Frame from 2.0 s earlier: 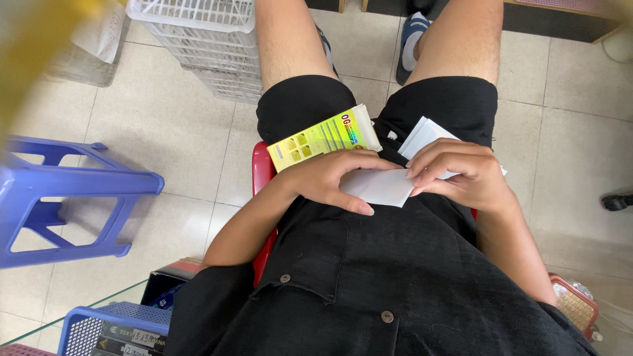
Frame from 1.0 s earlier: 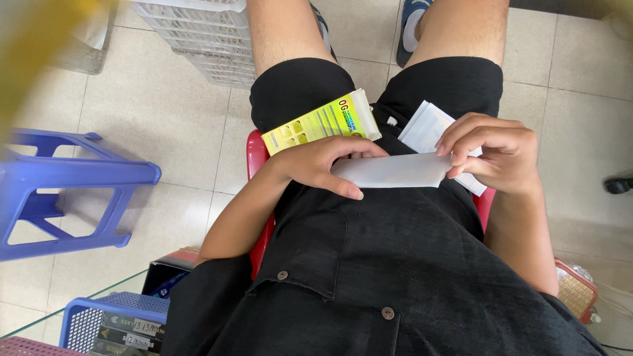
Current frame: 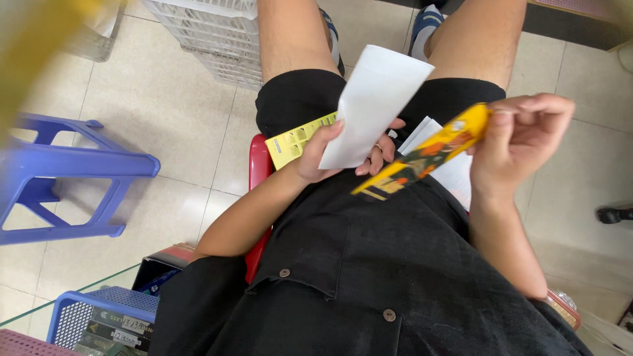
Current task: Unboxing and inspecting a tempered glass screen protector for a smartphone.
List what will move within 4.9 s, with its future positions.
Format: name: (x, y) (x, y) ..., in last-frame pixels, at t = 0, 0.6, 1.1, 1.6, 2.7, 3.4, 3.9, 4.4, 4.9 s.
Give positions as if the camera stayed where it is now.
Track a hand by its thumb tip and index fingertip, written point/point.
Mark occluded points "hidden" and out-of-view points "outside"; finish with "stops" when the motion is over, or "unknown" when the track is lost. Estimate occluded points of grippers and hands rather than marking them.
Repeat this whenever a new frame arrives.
white translucent sleeve: (374, 104) (345, 91) (301, 78) (330, 77) (378, 142) (375, 143) (365, 149) (355, 149) (360, 150)
yellow tiger-print screen protector: (425, 153) (364, 123) (338, 105) (358, 113) (406, 144) (492, 153) (502, 141) (467, 148) (422, 135)
left hand: (338, 124)/(392, 125) (327, 138)/(381, 127) (299, 111)/(351, 85) (318, 119)/(356, 106) (379, 171)/(398, 135) (359, 153)/(358, 147) (360, 150)/(360, 139) (359, 158)/(357, 144) (359, 143)/(355, 133)
right hand: (508, 102)/(521, 109) (412, 113)/(441, 66) (334, 211)/(314, 180) (357, 194)/(330, 154) (427, 135)/(442, 118) (565, 168)/(572, 144) (572, 155)/(581, 133) (541, 154)/(551, 137) (450, 133)/(496, 123)

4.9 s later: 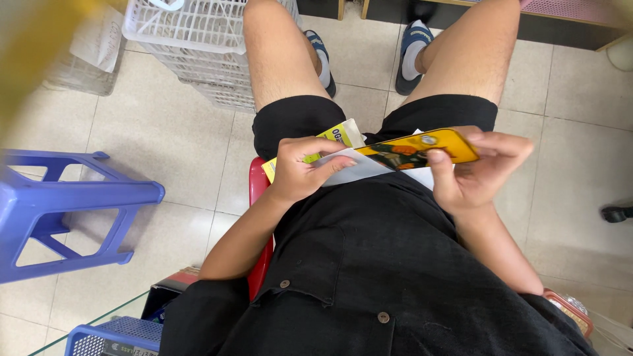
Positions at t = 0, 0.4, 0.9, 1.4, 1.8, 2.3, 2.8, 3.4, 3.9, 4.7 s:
yellow-green cardboard box: (334, 138) (334, 138) (340, 154) (341, 151) (334, 150) (335, 150) (350, 157) (337, 154) (271, 172) (271, 172)
white translucent sleeve: (352, 168) (349, 168) (425, 122) (447, 139) (423, 170) (415, 167) hidden hidden hidden hidden
white translucent sleeve: (423, 176) (423, 176) (423, 176) (423, 176) (423, 176) (423, 176) (428, 174) (447, 164) (370, 164) (348, 194)
left hand: (351, 161)/(347, 151) (350, 157)/(348, 146) (355, 171)/(348, 125) (359, 172)/(343, 117) (357, 168)/(340, 118) (359, 168)/(339, 115) (361, 185)/(356, 116) (354, 172)/(349, 121) (378, 213)/(344, 134) (351, 217)/(377, 163)
right hand: (437, 148)/(479, 138) (368, 189)/(367, 157) (450, 125)/(462, 110) (476, 156)/(542, 124) (457, 186)/(488, 176) (448, 179)/(469, 170) (409, 154)/(409, 126) (429, 137)/(445, 122) (421, 134)/(434, 130) (370, 192)/(375, 184)

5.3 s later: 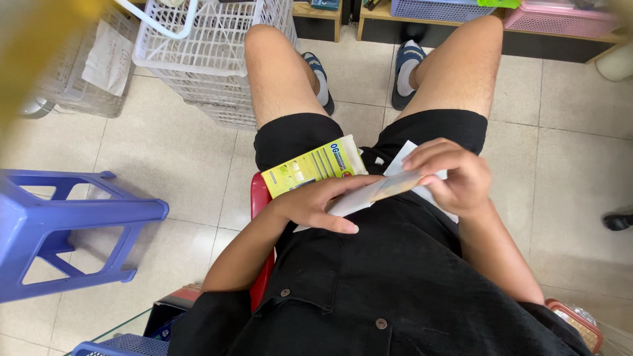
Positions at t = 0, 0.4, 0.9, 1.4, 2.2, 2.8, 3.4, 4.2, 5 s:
white translucent sleeve: (351, 202) (345, 173) (315, 164) (289, 131) (300, 131) (311, 134) (343, 150) (347, 178) (352, 181)
yellow tiger-print screen protector: (398, 185) (397, 183) (340, 170) (321, 143) (329, 145) (337, 152) (358, 174) (480, 154) (429, 153)
left hand: (354, 233)/(383, 178) (346, 181)/(375, 163) (315, 178)/(364, 155) (287, 138)/(340, 125) (299, 141)/(336, 134) (308, 146)/(339, 139) (337, 155)/(374, 170) (335, 169)/(346, 164) (342, 174)/(347, 165)
right hand: (416, 180)/(426, 167) (450, 139)/(459, 135) (370, 143)/(374, 114) (323, 239)/(299, 215) (337, 230)/(311, 197) (345, 210)/(316, 187) (393, 159)/(367, 124) (534, 144)/(570, 123) (466, 149)/(507, 136)

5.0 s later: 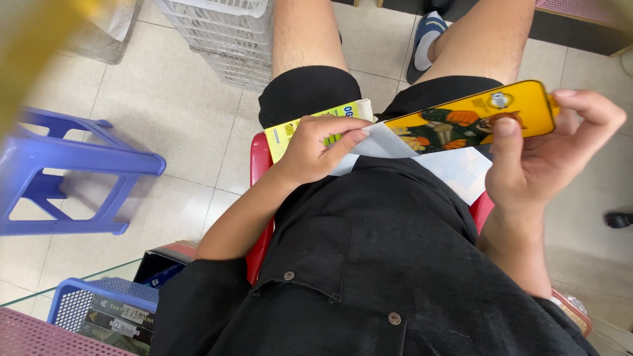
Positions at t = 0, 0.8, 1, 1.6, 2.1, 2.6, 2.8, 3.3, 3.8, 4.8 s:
yellow-green cardboard box: (318, 123) (322, 142) (349, 139) (349, 121) (358, 125) (355, 124) (352, 126) (302, 133) stops
white translucent sleeve: (374, 145) (404, 141) (452, 108) (454, 148) (413, 145) hidden hidden hidden hidden hidden
white translucent sleeve: (457, 173) (457, 173) (457, 173) (457, 173) (457, 173) (442, 148) (450, 144) (403, 118) (377, 151) (362, 133)
left hand: (365, 136)/(370, 127) (364, 135)/(369, 120) (365, 154)/(367, 109) (382, 143)/(368, 84) (390, 157)/(383, 107) (373, 150)/(380, 79) (376, 149)/(374, 83) (396, 178)/(385, 92) (394, 179)/(396, 118) (372, 144)/(389, 130)
right hand: (508, 119)/(560, 105) (405, 158)/(421, 146) (474, 119)/(489, 99) (466, 176)/(463, 141) (416, 161)/(440, 130) (424, 135)/(441, 97) (432, 132)/(443, 118) (443, 99)/(433, 94) (397, 168)/(410, 151) (544, 117)/(540, 119)

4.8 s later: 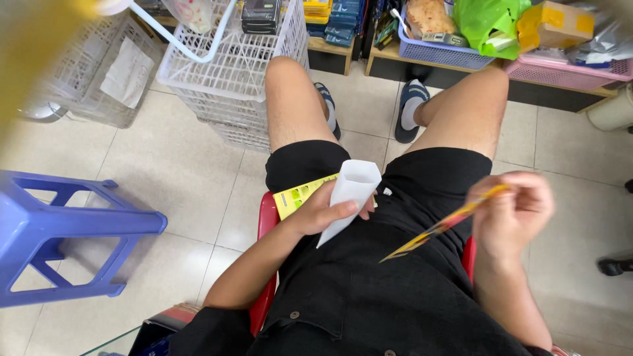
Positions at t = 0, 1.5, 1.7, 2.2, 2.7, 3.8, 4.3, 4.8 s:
white translucent sleeve: (350, 198) (308, 167) (306, 167) (315, 168) (332, 173) (357, 194) (362, 193) (363, 196)
yellow tiger-print screen protector: (445, 223) (341, 181) (339, 180) (347, 184) (357, 193) (471, 183) (460, 194) (449, 188)
left hand: (360, 210)/(375, 193) (308, 176)/(350, 170) (306, 176)/(349, 170) (315, 175)/(357, 172) (330, 181)/(370, 181) (354, 194)/(356, 188) (357, 199)/(354, 190) (353, 196)/(350, 188)
right hand: (503, 184)/(501, 185) (338, 268)/(316, 242) (340, 268)/(319, 237) (346, 260)/(326, 230) (371, 239)/(341, 199) (509, 181)/(532, 172) (513, 201)/(535, 197) (500, 194)/(523, 194)

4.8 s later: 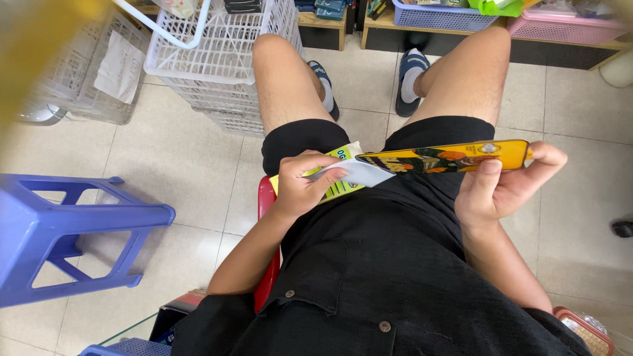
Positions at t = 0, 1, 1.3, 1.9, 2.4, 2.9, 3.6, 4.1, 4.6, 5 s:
yellow-green cardboard box: (331, 170) (331, 170) (331, 170) (332, 167) (336, 159) (329, 162) (343, 163) stops
white translucent sleeve: (356, 173) (362, 179) (353, 180) (418, 145) (444, 168) (411, 190) hidden hidden hidden hidden
yellow tiger-print screen protector: (445, 158) (403, 161) hidden hidden hidden hidden hidden hidden hidden hidden
left hand: (346, 174)/(342, 166) (351, 172)/(351, 165) (347, 171)/(346, 163) (349, 194)/(350, 148) (358, 186)/(334, 147) (359, 186)/(340, 137) (367, 194)/(351, 142) (371, 197)/(361, 156) (368, 195)/(354, 157) (373, 197)/(362, 157)
right hand: (499, 160)/(524, 159) (409, 167)/(438, 142) (372, 194)/(366, 167) (449, 149)/(454, 136) (476, 189)/(535, 159) (437, 205)/(463, 191) (373, 198)/(369, 178) (375, 186)/(388, 166) (384, 175)/(385, 164) (376, 184)/(376, 165)

